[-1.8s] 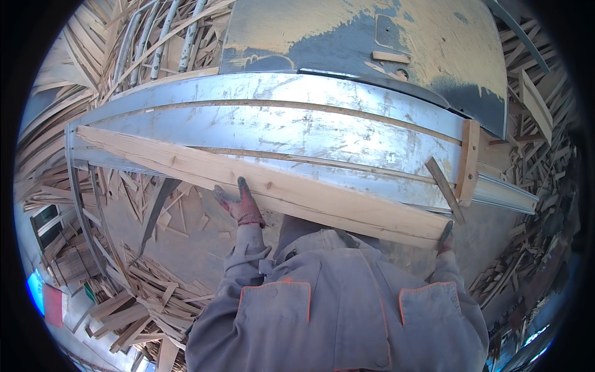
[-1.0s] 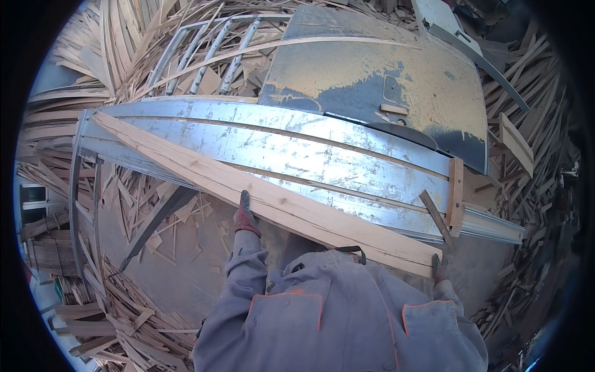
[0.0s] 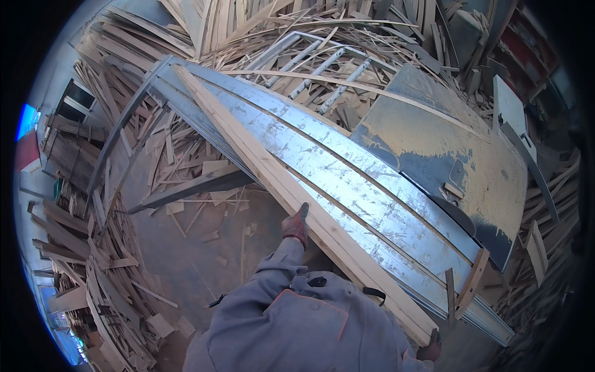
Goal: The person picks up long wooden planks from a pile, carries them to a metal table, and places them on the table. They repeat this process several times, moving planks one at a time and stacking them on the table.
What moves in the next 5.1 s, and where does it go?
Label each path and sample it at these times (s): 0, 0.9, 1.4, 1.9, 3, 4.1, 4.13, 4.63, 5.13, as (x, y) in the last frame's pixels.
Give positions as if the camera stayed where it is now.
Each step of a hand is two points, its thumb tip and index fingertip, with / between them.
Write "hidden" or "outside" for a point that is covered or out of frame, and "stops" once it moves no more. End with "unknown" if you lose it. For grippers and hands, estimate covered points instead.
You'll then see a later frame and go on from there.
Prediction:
pale planed wooden plank: (284, 191) (320, 166) (346, 177) (321, 157) (316, 160) (289, 235) (289, 242) (237, 307) (281, 354)
left hand: (304, 203)/(302, 212) (340, 228)/(342, 229) (342, 259)/(341, 258) (307, 284)/(305, 287) (307, 292)/(303, 294) (366, 316)/(367, 307) (368, 319)/(366, 310) outside outside
right hand: (424, 345)/(435, 330) (440, 265)/(447, 256) (444, 259)/(448, 249) (432, 255)/(437, 245) (430, 262)/(434, 254) (387, 322)/(381, 321) (382, 327)/(374, 327) (336, 341)/(338, 343) (257, 285)/(258, 294)

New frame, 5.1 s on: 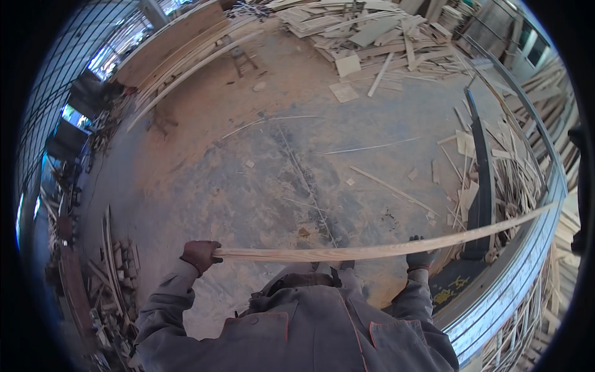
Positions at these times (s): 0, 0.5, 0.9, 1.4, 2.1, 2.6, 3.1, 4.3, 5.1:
pale planed wooden plank: (381, 251) (303, 239) (238, 175) (240, 102) (236, 56) (202, 47) (162, 95) (169, 76) (181, 72)
left hand: (221, 261)/(217, 247) (168, 229)/(169, 222) (143, 182)/(142, 174) (188, 157)/(175, 147) (217, 134)/(212, 131) (142, 70)/(153, 64) (134, 105)/(141, 103) (151, 84)/(158, 85) (171, 78)/(177, 81)
right hand: (436, 245)/(422, 235) (435, 233)/(431, 225) (382, 162)/(376, 152) (286, 66)/(277, 67) (217, 46)/(208, 51) (209, 65)/(217, 61) (189, 83)/(195, 84) (196, 58)/(199, 57) (201, 52)/(204, 51)

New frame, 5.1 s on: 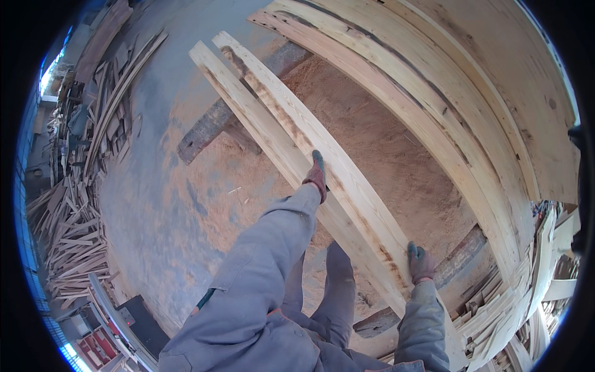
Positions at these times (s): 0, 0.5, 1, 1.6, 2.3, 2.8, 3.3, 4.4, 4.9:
pale planed wooden plank: (346, 181) (328, 167) (314, 159) (329, 185) (358, 210) (372, 231) (375, 229) (344, 198) (334, 185)
left hand: (315, 152)/(321, 164) (306, 162)/(286, 150) (313, 173)/(292, 160) (317, 172)/(304, 154) (347, 189)/(358, 174) (367, 201)/(369, 188) (364, 199)/(368, 186) (368, 210)/(369, 192) (368, 213)/(373, 195)
right hand: (412, 249)/(415, 254) (394, 215)/(397, 219) (381, 208)/(383, 206) (375, 211)/(378, 211) (375, 283)/(383, 289) (379, 275)/(372, 270) (379, 277)/(375, 270) (360, 266)/(363, 267) (374, 217)/(389, 209)

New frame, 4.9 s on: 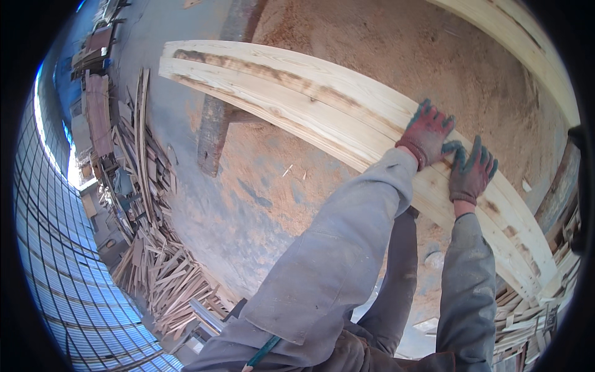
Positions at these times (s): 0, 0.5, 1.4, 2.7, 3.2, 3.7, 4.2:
pale planed wooden plank: (395, 121) (392, 125) (425, 164) (283, 34) stops
left hand: (453, 150)/(450, 120) (423, 136)/(416, 101) (412, 128)/(413, 96) (320, 191)/(311, 179) (326, 226)/(318, 217) (325, 233)/(321, 219) (316, 248)/(310, 230)
right hand: (462, 152)/(479, 136) (460, 153)/(479, 136) (452, 148)/(475, 138) (416, 320)/(412, 316) (447, 300)/(438, 294) (459, 292)/(450, 292) (478, 272)/(467, 270)

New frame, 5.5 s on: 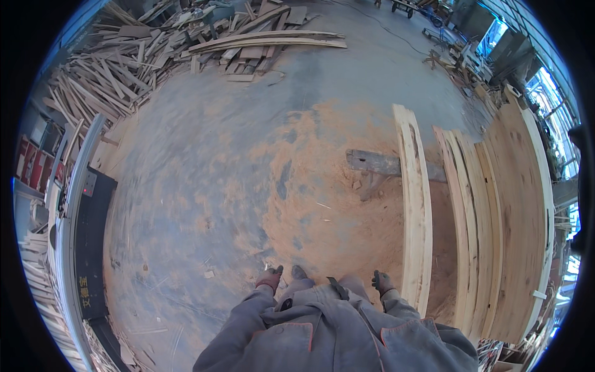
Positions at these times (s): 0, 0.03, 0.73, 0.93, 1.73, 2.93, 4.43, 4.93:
reddish plank with holes at one end: (256, 35) (256, 35) (256, 35) (256, 35) (256, 35) (256, 35) (229, 40) (235, 33)
left hand: (284, 271)/(277, 274) (278, 267)/(272, 271) (214, 228)/(216, 237) (200, 199)/(204, 207) (166, 126)/(167, 133) (164, 67)/(163, 72) (191, 52)/(191, 57) (185, 55)/(184, 59)
right hand: (376, 271)/(374, 276) (374, 268)/(372, 273) (295, 168)/(300, 175) (262, 118)/(266, 124) (238, 114)/(239, 117) (205, 64)/(204, 67) (163, 64)/(161, 68) (162, 64)/(160, 67)

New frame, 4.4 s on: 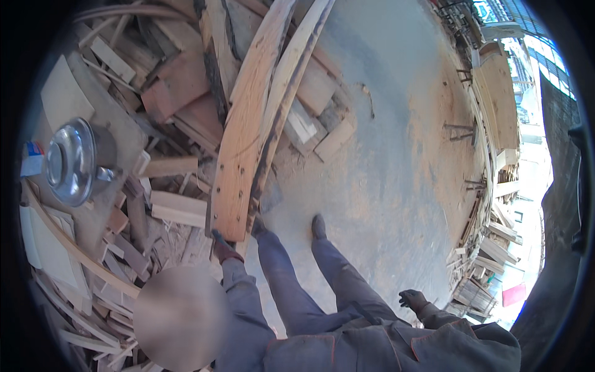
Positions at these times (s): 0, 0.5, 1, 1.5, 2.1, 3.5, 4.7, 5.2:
yellowish plank with dark bark edge: (284, 88) (284, 88) (287, 105) (398, 123) (473, 188) (489, 167) (516, 141) (488, 88)
reddish plank with holes at one end: (251, 98) (238, 69) stops
left hand: (214, 229)/(220, 229) (194, 248)/(192, 250) (242, 262)/(240, 260) (385, 304)/(369, 298) (457, 291)/(444, 284) (486, 221)/(471, 229) (496, 140)/(496, 147) (437, 58)/(438, 66)
right hand: (402, 293)/(400, 295) (399, 296)/(397, 299) (390, 286)/(387, 287) (381, 255)/(360, 256) (440, 252)/(419, 255) (486, 266)/(485, 261) (539, 226)/(532, 219) (545, 227)/(538, 222)

